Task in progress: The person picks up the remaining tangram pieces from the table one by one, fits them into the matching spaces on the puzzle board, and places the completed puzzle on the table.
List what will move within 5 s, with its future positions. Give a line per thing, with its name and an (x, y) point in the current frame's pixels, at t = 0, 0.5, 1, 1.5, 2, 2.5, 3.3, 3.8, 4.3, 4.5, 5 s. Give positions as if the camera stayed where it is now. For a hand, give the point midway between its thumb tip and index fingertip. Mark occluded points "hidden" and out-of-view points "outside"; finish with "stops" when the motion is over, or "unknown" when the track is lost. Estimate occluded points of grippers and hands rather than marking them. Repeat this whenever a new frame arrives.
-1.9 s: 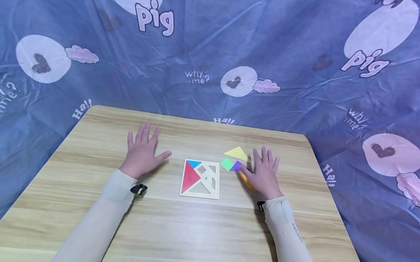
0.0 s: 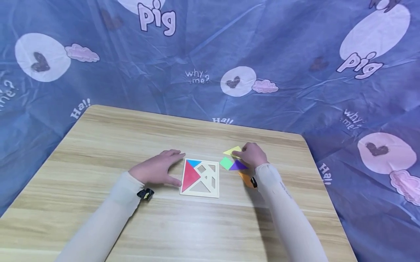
left hand: (186, 170) (190, 176) stops
right hand: (242, 156) (240, 155) (240, 155) (240, 153) (240, 153) (241, 152) (244, 149) (242, 149) (243, 147) (240, 148) (235, 150)

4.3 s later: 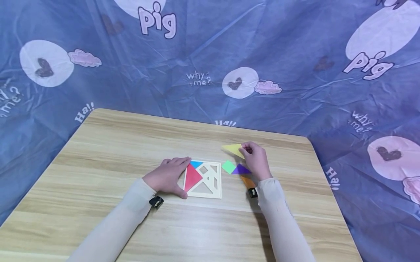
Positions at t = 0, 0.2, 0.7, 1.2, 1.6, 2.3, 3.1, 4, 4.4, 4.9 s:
large yellow triangle tangram piece: (234, 149) (232, 151) (227, 153) (223, 155) (220, 160) (215, 163) (211, 173) (207, 180) (205, 184) (204, 186)
right hand: (245, 149) (241, 150) (237, 152) (233, 155) (229, 159) (224, 162) (220, 169) (216, 176) (213, 179) (211, 181)

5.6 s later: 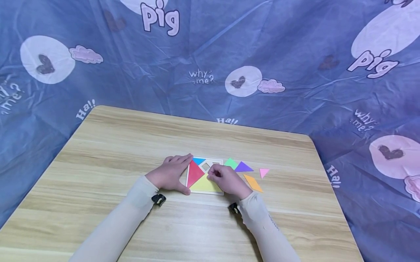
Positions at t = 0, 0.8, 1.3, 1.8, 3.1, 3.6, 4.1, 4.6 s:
right hand: (212, 179) (211, 181) (212, 182) (212, 182) (215, 185) (217, 187) stops

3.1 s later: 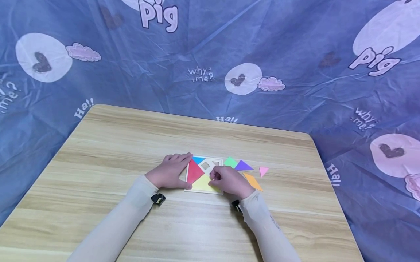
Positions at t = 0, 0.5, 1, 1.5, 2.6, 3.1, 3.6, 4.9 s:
right hand: (214, 184) (216, 186) (218, 185) (217, 186) (238, 165) (246, 167) (255, 177) (256, 181)

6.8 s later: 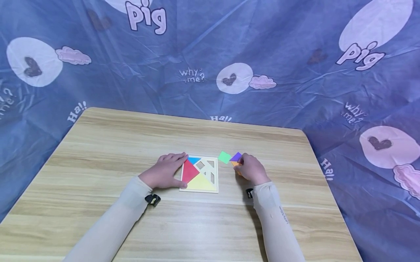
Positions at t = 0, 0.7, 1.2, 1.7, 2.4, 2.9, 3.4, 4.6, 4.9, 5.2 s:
orange parallelogram tangram piece: (236, 167) (232, 170) (229, 166) (226, 163) (224, 162) (225, 161) (224, 162) (219, 162) (217, 163) (215, 164)
right hand: (243, 167) (237, 167) (234, 164) (232, 161) (232, 159) (231, 159) (231, 159) (227, 160) (224, 161) (222, 162)

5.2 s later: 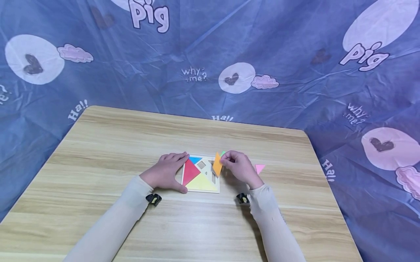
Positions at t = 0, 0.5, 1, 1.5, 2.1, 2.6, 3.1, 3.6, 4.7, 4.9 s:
orange parallelogram tangram piece: (217, 164) (215, 167) (216, 172) (214, 174) (215, 177) stops
right hand: (225, 163) (223, 164) (223, 169) (221, 170) (220, 173) stops

